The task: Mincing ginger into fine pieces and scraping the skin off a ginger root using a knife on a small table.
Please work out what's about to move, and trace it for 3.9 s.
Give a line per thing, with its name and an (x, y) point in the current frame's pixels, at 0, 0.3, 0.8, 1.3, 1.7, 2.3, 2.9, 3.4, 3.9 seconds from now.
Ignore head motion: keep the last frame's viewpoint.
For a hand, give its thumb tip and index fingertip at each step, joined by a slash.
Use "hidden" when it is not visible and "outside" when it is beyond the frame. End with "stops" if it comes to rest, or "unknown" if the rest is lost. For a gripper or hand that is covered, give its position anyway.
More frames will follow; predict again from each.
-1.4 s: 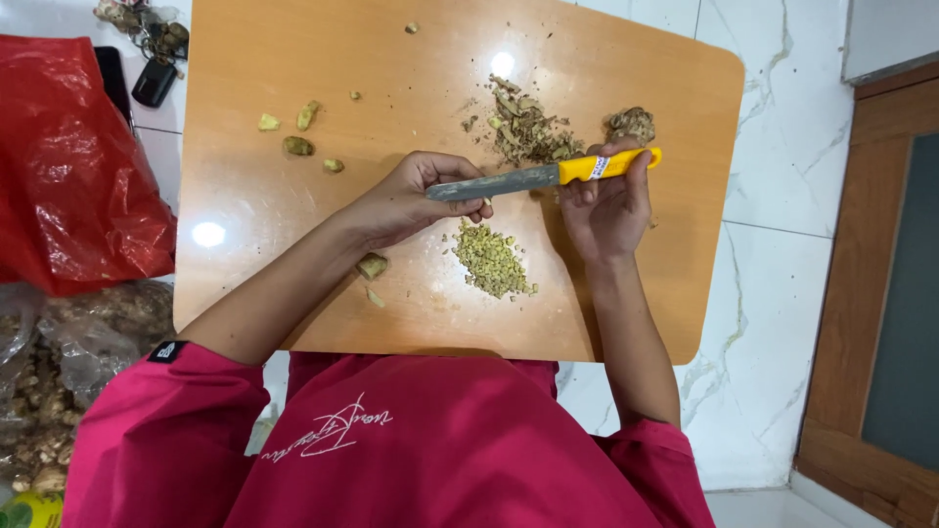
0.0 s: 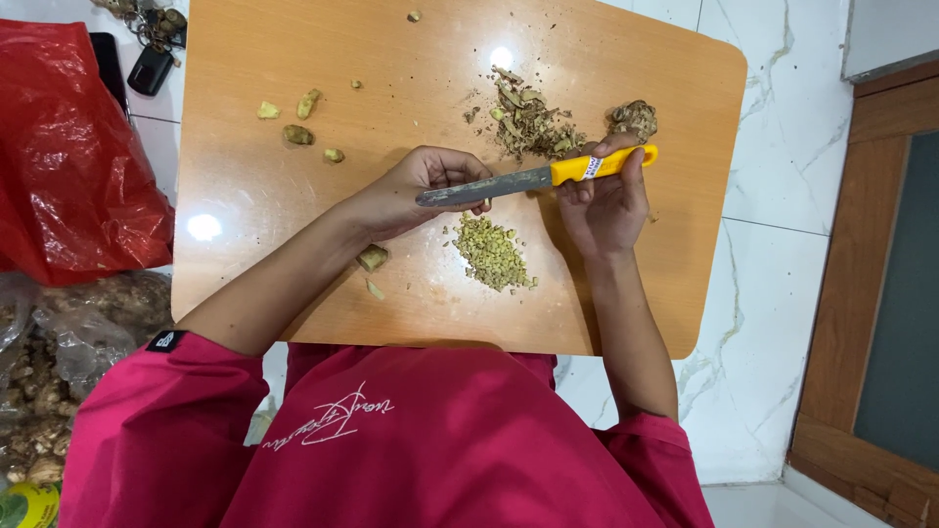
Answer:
yellow-handled knife: (540, 176) (537, 185) (560, 173) (570, 166) (592, 204) (577, 160) (574, 161) (570, 164) (556, 169)
small peeled ginger piece: (483, 204) (480, 197) (486, 206) (485, 194) (481, 174) (482, 183) (486, 187) stops
left hand: (482, 200)/(488, 188) (485, 197)/(489, 190) (486, 195)/(493, 191) (480, 197)/(490, 179) (474, 171)/(484, 162) (479, 179)/(486, 173) (479, 178)/(486, 172) (477, 187)/(481, 151) (479, 185)/(475, 146)
right hand: (647, 153)/(605, 154) (636, 153)/(597, 157) (669, 146)/(627, 147) (679, 151)/(638, 144) (687, 149)/(641, 164) (691, 149)/(645, 144) (689, 149)/(642, 145) (683, 149)/(638, 148) (670, 149)/(623, 148)

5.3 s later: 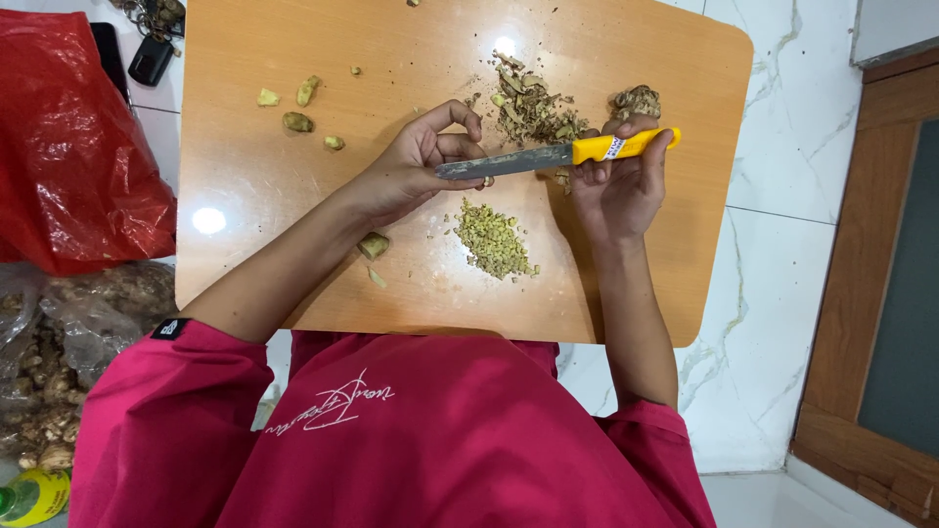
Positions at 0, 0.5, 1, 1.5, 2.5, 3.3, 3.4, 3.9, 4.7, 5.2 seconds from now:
yellow-handled knife: (560, 154) (554, 158) (546, 176) (563, 149) (554, 157) (556, 152) (558, 152) (554, 156) (555, 176) (558, 156)
right hand: (670, 133)/(628, 134) (672, 134)/(624, 137) (652, 136)/(605, 145) (681, 130)/(636, 129) (672, 135)/(624, 137) (671, 132)/(626, 130) (673, 132)/(626, 129) (667, 133)/(621, 134) (663, 135)/(614, 143) (667, 133)/(628, 138)

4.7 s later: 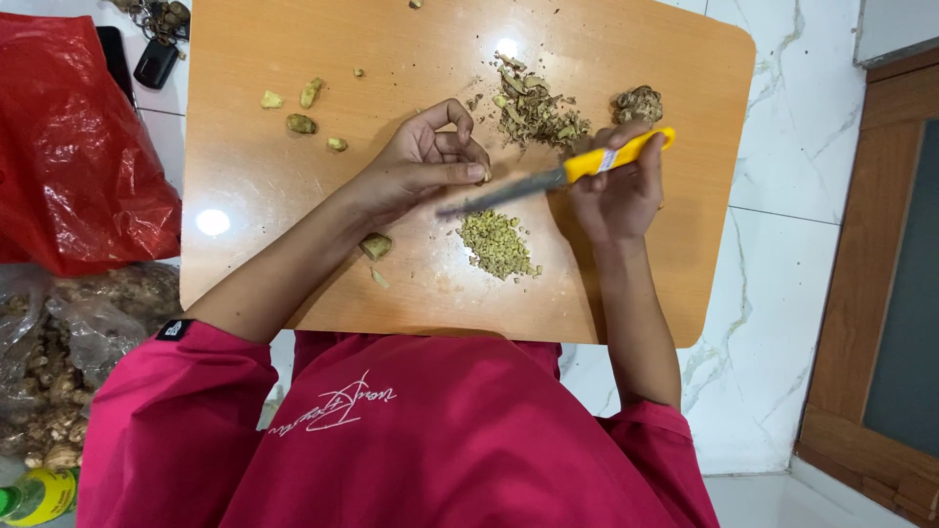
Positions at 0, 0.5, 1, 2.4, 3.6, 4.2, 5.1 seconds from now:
yellow-handled knife: (558, 176) (561, 156) (558, 158) (566, 154) (557, 154) (543, 179) (588, 182)
small peeled ginger piece: (486, 176) (483, 179) (481, 184) (483, 181) (482, 177) (477, 180) (458, 143)
left hand: (480, 171)/(462, 136) (468, 177)/(460, 135) (477, 175)/(459, 138) (478, 172)/(455, 140) (468, 178)/(464, 136) (473, 177)/(459, 144) (457, 132)/(474, 127)
right hand: (666, 134)/(617, 143) (670, 133)/(630, 137) (676, 135)/(629, 137) (681, 135)/(635, 137) (664, 135)/(625, 137) (643, 139)/(602, 153) (665, 110)/(624, 139)

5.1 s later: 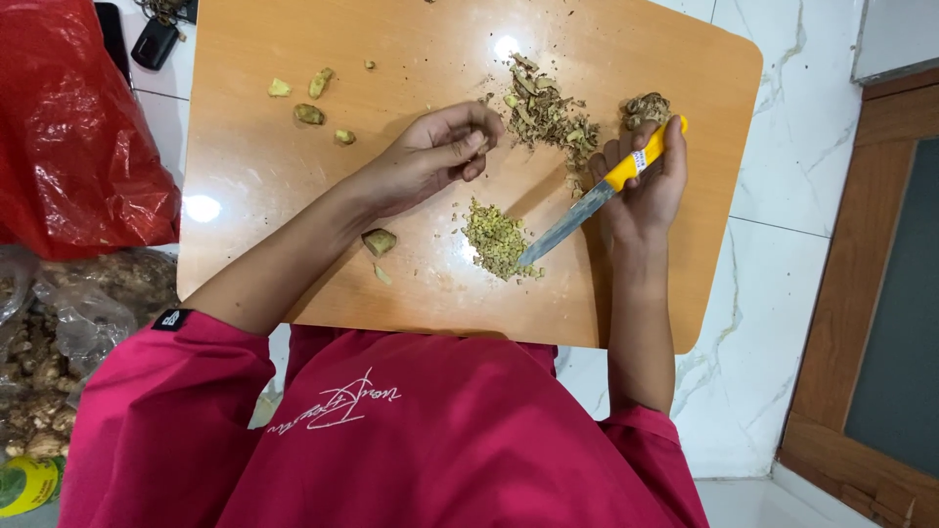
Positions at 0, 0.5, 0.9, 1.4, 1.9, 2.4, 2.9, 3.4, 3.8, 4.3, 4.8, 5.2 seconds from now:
yellow-handled knife: (605, 189) (613, 183) (613, 179) (629, 142) (624, 156) (617, 157) (617, 132) (612, 127) (619, 117) (630, 129) (601, 133) (597, 132)
thin ginger sliver: (381, 274) (381, 274) hidden hidden hidden (524, 96) (516, 123) (512, 122) (514, 125) (516, 119) (507, 135) (506, 141)
left hand: (483, 131)/(499, 128) (493, 179)/(505, 170) (418, 254)/(425, 251) (375, 248)/(372, 260) (378, 274)/(369, 269) (519, 107)/(527, 89) (511, 134)/(517, 111) (508, 132)/(515, 119) (506, 131)/(515, 119) (509, 125)/(516, 115) (510, 134)/(516, 128) (508, 144)/(518, 135)
right hand: (685, 122)/(643, 148) (697, 123)/(655, 146) (701, 115)/(658, 138) (736, 128)/(691, 130) (739, 127)/(688, 136) (719, 123)/(680, 128) (707, 126)/(671, 127) (707, 128)/(670, 125) (703, 126)/(680, 117) (729, 129)/(688, 130) (707, 131)/(663, 127) (704, 128)/(662, 126)

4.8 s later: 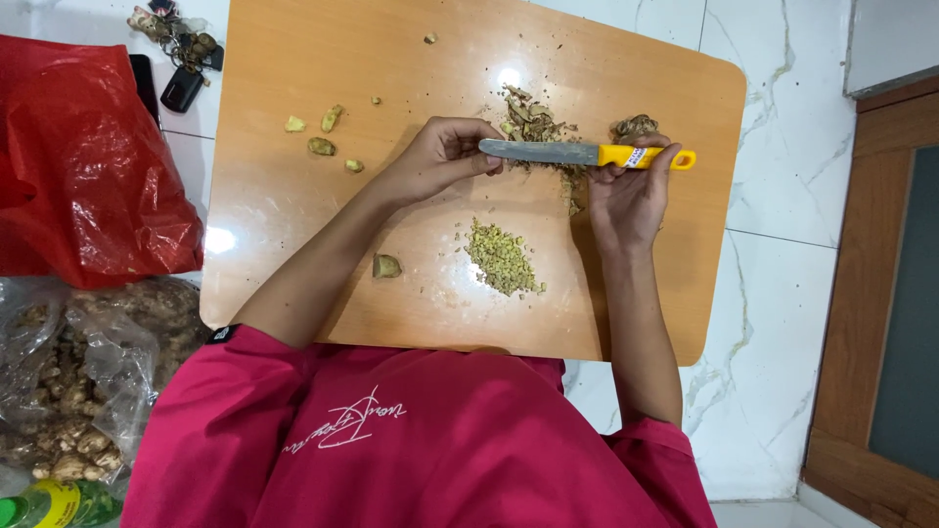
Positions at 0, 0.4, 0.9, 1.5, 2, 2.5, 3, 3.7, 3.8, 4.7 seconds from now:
yellow-handled knife: (588, 154) (583, 153) (576, 159) (588, 153) (605, 218) (575, 257) (570, 263) (581, 236) (579, 220) (584, 161)
thin ginger sliver: (497, 160) (498, 165) (495, 173) (502, 170) (507, 166) (530, 198) (529, 196) (516, 172) (515, 172) (510, 183)
left hand: (501, 159)/(506, 153) (500, 168)/(508, 159) (499, 176)/(506, 166) (503, 175)/(510, 160) (503, 163)/(510, 156) (527, 198)/(527, 196) (522, 193)/(525, 191) (513, 177)/(513, 165) (513, 177)/(513, 168) (510, 187)/(518, 175)
right hand: (687, 148)/(646, 145) (683, 146)/(645, 145) (675, 142)/(636, 146) (684, 142)/(646, 143) (630, 139)/(619, 167) (545, 202)/(543, 190) (535, 215)/(537, 203) (612, 163)/(593, 175) (651, 157)/(603, 181) (686, 147)/(640, 144)

